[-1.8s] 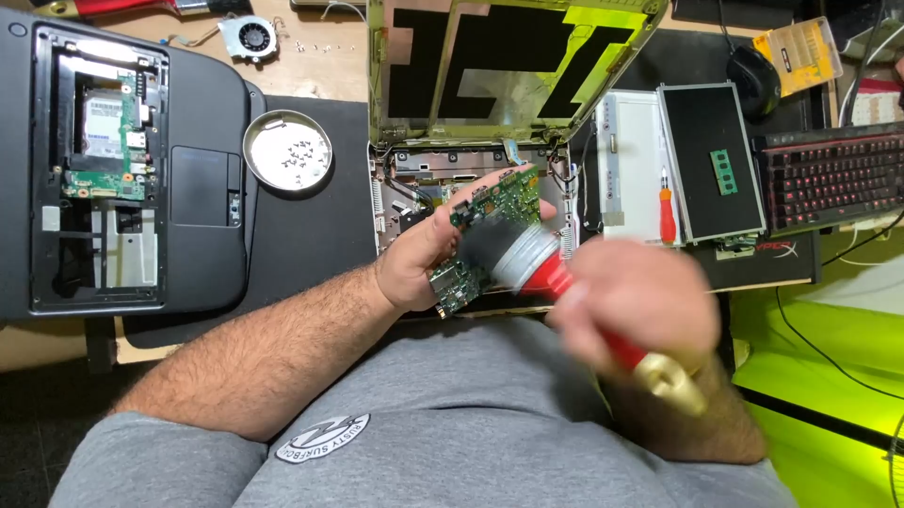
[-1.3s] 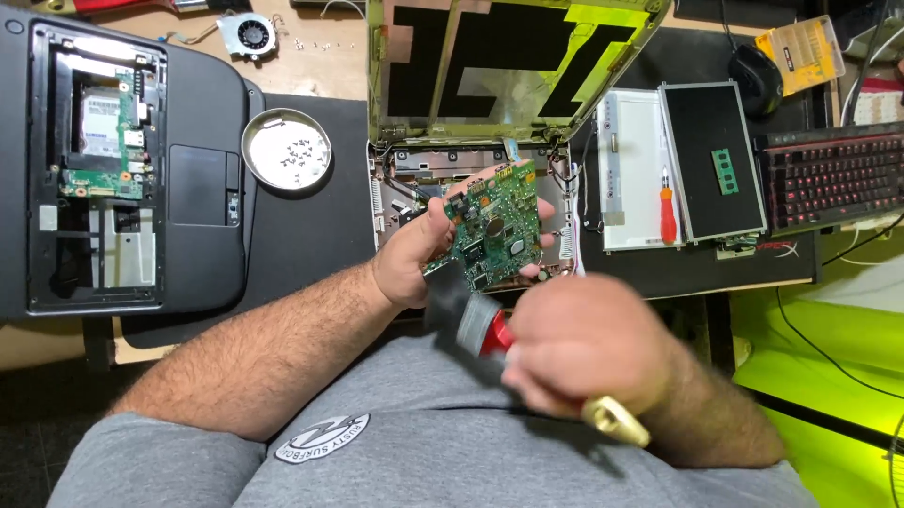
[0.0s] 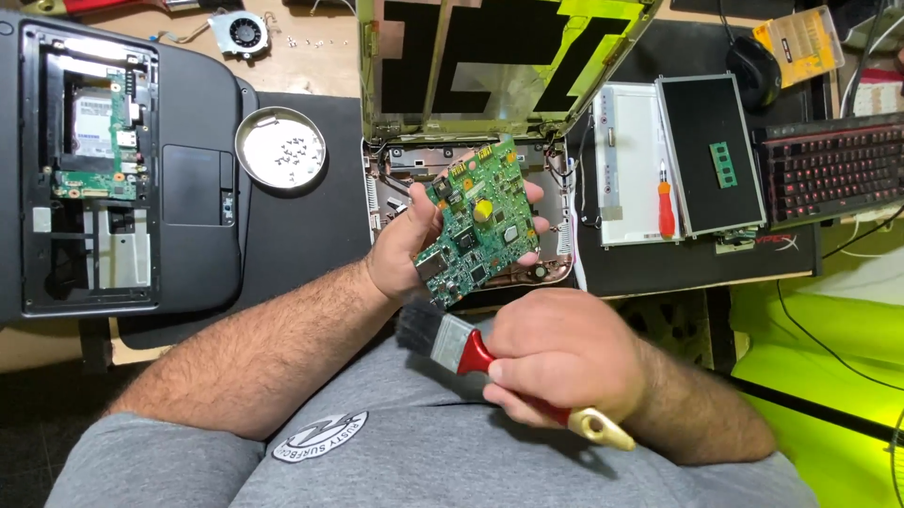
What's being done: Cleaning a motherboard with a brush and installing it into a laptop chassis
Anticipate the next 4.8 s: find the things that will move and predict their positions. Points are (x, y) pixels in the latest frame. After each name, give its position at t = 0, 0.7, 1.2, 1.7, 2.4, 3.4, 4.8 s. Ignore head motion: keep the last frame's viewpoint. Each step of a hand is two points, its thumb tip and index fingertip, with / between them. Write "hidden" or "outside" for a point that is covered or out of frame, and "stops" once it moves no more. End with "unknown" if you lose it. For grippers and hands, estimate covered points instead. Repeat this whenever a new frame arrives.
green motherboard: (477, 223) (481, 236) (485, 241) (488, 246) (487, 237) (481, 228) (478, 232)
red-handled paintbrush: (494, 364) (556, 292) (673, 233) (599, 334) (568, 360) (556, 339) (584, 235)
left hand: (418, 189)/(521, 174) (435, 212)/(520, 178) (433, 206)/(531, 179) (446, 205)/(534, 199) (438, 191)/(522, 174) (432, 186)/(502, 159) (441, 185)/(506, 165)
right hand: (490, 388)/(492, 370) (553, 322)/(559, 326) (663, 245)/(685, 237) (580, 346)/(603, 354) (548, 373)/(569, 376) (537, 359)/(567, 357) (567, 242)/(582, 247)

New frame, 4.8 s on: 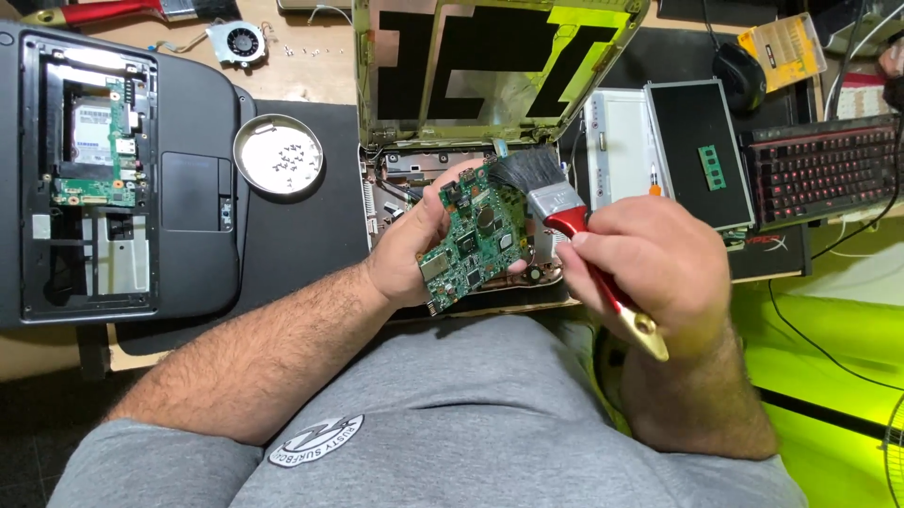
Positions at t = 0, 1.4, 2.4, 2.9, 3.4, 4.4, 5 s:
green motherboard: (473, 234) (467, 229) (397, 329) (407, 301) (478, 288) (480, 288) (480, 297)
red-handled paintbrush: (575, 234) (694, 305) (640, 152) (638, 160) stops
left hand: (437, 189)/(499, 169) (406, 177)/(520, 191) (359, 312)/(399, 266) (383, 283)/(363, 265) (439, 298)/(438, 269) (440, 324)/(435, 330) (402, 250)/(412, 238)
right hand: (559, 242)/(574, 247) (666, 328)/(675, 322) (609, 207)/(628, 174) (576, 274)/(581, 242) (514, 312)/(507, 292) (499, 353)/(511, 270) (501, 353)/(498, 265)

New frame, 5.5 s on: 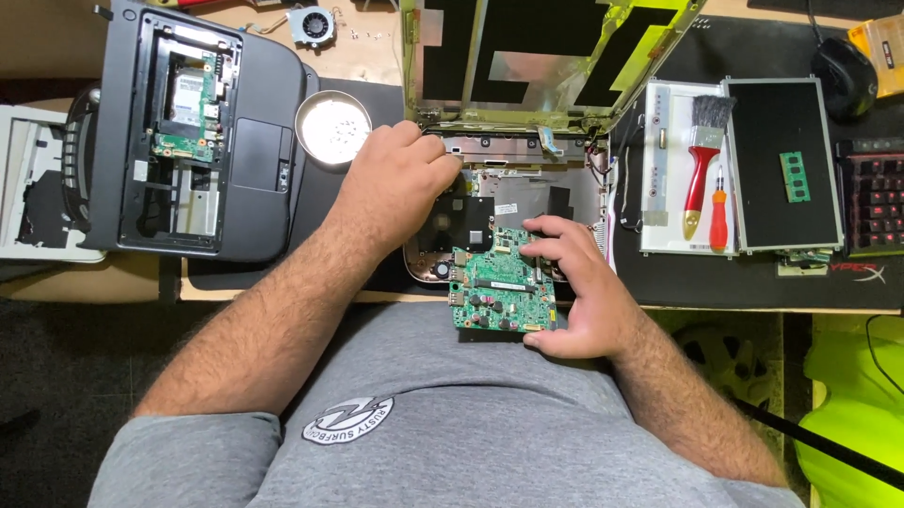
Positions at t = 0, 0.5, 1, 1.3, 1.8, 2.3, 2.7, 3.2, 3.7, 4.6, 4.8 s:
green motherboard: (504, 284) (479, 260) (455, 225) (463, 221) (461, 217) (460, 220) (466, 215) (458, 213) stops
black laptop cable bundle: (460, 172) (431, 167) (419, 157) (409, 162) (409, 164) (412, 169) (412, 169) (413, 170) (421, 172) (403, 165) (404, 164)
left hand: (444, 165)/(445, 167) (425, 141)/(433, 145) (415, 140)/(425, 136) (407, 139)/(417, 136) (410, 150)/(418, 146) (414, 155)/(424, 153) (412, 154)/(422, 152) (412, 155)/(422, 154) (426, 152)/(433, 153) (406, 144)/(415, 144) (406, 146)/(415, 146)
right hand: (518, 339)/(521, 251) (498, 318)/(504, 232) (470, 273)/(476, 204) (474, 267)/(484, 202) (475, 262)/(476, 205) (475, 264)/(475, 216) (483, 254)/(484, 211) (473, 253)/(473, 213) (481, 253)/(496, 250) (469, 254)/(497, 245) (472, 257)/(481, 242)

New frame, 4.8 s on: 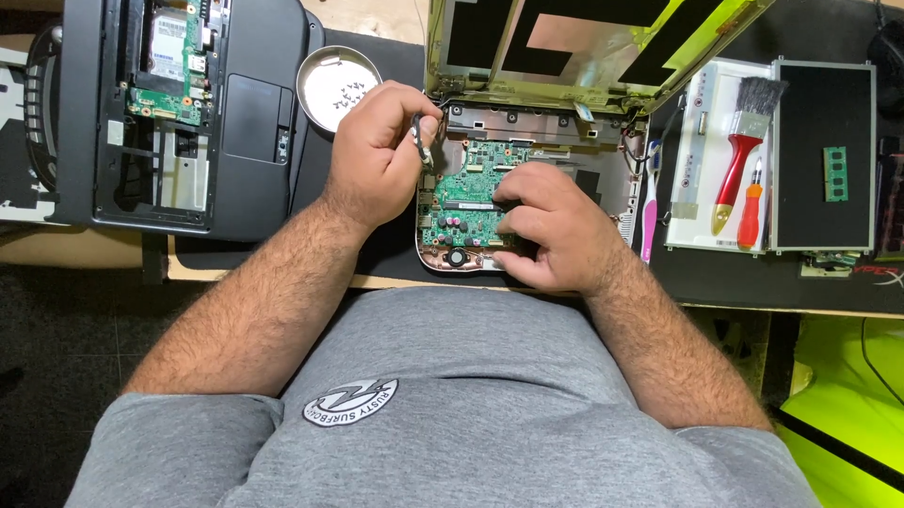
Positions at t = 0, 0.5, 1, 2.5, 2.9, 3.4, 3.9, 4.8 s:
orange screwdriver: (751, 206) (751, 206) (751, 206) (751, 206) (751, 206) (755, 205) (768, 192) (609, 151)
black laptop cable bundle: (421, 141) (421, 140) (448, 170) (493, 165) (498, 160) (488, 160) (478, 163) (452, 106)
left hand: (425, 120)/(435, 120) (428, 121)/(439, 120) (443, 160)/(454, 155) (446, 161)/(460, 155) (443, 159)/(457, 156) (436, 146)/(448, 147) (445, 165)/(457, 157) (476, 237)/(489, 203)
right hand: (491, 248)/(502, 232) (489, 242)/(489, 229) (522, 219)/(519, 214) (739, 236)/(736, 221) (828, 227)/(847, 208) (734, 236)/(750, 213) (770, 224)/(765, 213) (581, 137)/(601, 138)

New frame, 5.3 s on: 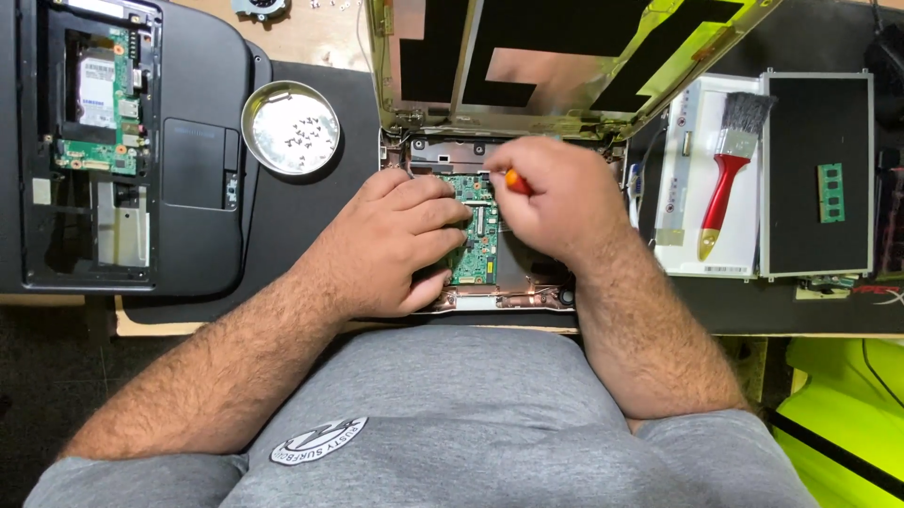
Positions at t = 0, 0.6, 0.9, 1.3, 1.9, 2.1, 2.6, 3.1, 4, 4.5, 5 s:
orange screwdriver: (516, 182) (507, 198) (504, 199) (504, 199) (505, 199) (504, 200) (505, 203) (505, 202) (557, 187) stops
left hand: (454, 272)/(461, 238) (449, 289)/(458, 240) (453, 286)/(450, 245) (450, 285)/(449, 246) (451, 279)/(446, 246) (450, 280)/(447, 247) (383, 214)/(386, 210) (384, 230)/(407, 198) (421, 266)/(412, 282) (252, 150)/(261, 144) (297, 143)/(289, 138)
right hand: (495, 177)/(486, 171) (493, 205)/(492, 194) (493, 206)/(493, 197) (491, 202)/(493, 195) (494, 202)/(492, 199) (496, 203)/(493, 199) (492, 206)/(489, 198) (492, 206)/(492, 197) (576, 189)/(563, 158) (562, 188)/(557, 148) (554, 186)/(545, 153)

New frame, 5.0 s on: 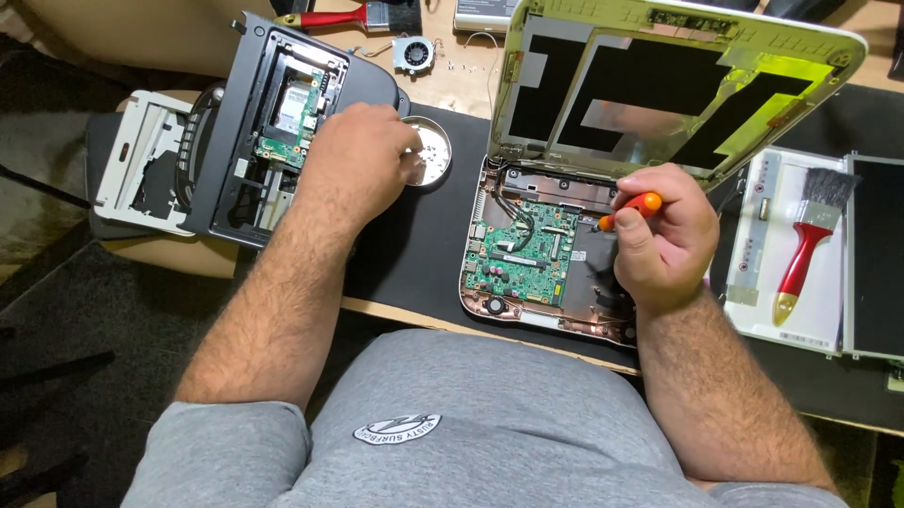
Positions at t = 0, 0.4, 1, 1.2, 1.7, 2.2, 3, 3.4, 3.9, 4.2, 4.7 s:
orange screwdriver: (630, 212) (628, 209) (613, 199) (613, 199) (612, 200) (609, 200) (606, 199) (607, 198) (605, 199) (606, 197) (682, 181)
round metal tin of screws: (420, 151) (420, 151) (421, 152) (423, 155) (436, 183) (426, 197) stops
left hand: (416, 162)/(411, 158) (404, 151)/(397, 131) (429, 196)/(430, 103) (431, 199)/(434, 109) (434, 228)/(450, 130) (431, 257)/(424, 146) (415, 212)/(411, 212) (420, 213)/(414, 212) (417, 207)/(414, 208) (423, 191)/(418, 188) (580, 210)/(569, 207)
right hand: (624, 211)/(619, 186) (630, 207)/(631, 183) (630, 205)/(634, 183) (627, 206)/(632, 184) (623, 207)/(631, 186) (626, 204)/(631, 184) (622, 203)/(630, 183) (619, 203)/(632, 183) (618, 203)/(628, 183) (616, 204)/(626, 183) (718, 190)/(723, 169)

